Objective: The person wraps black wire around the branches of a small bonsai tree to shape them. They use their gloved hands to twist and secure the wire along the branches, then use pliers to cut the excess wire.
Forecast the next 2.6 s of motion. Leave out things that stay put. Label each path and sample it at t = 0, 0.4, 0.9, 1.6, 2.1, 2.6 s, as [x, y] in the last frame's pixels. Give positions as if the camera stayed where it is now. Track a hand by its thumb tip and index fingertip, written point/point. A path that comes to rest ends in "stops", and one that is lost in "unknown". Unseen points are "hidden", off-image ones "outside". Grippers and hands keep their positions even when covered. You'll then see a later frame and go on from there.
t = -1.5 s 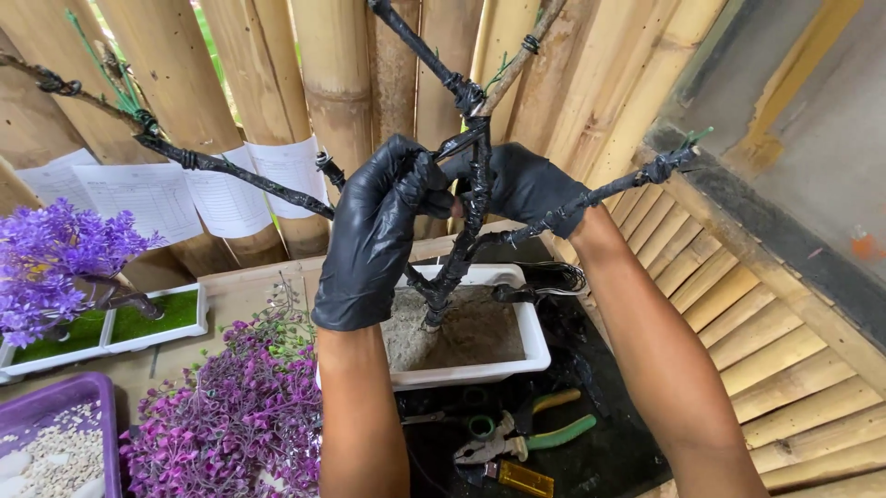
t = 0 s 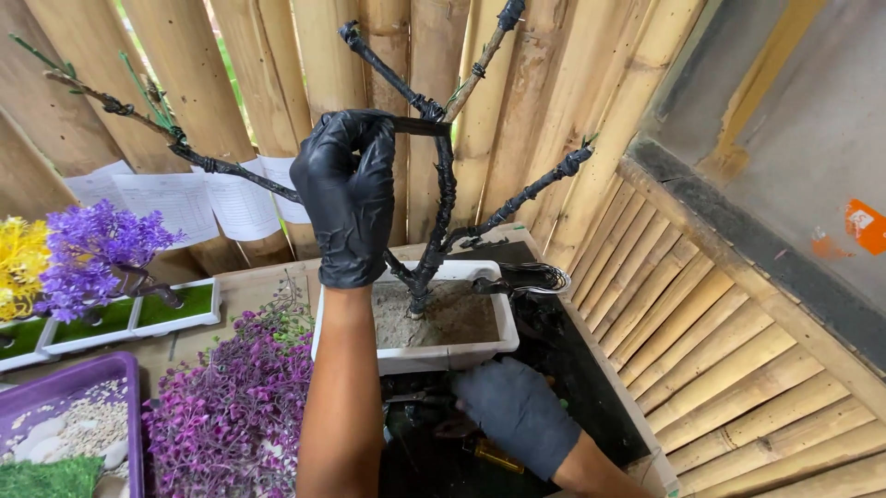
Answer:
left hand: [379, 125]/[386, 125] [376, 117]/[385, 125] [377, 114]/[385, 126] [398, 102]/[402, 110] [384, 108]/[392, 117] [378, 103]/[387, 125]
right hand: [464, 403]/[473, 408] [430, 432]/[441, 399] [451, 419]/[439, 397] [611, 267]/[585, 248] [561, 195]/[546, 193] [565, 167]/[553, 167]

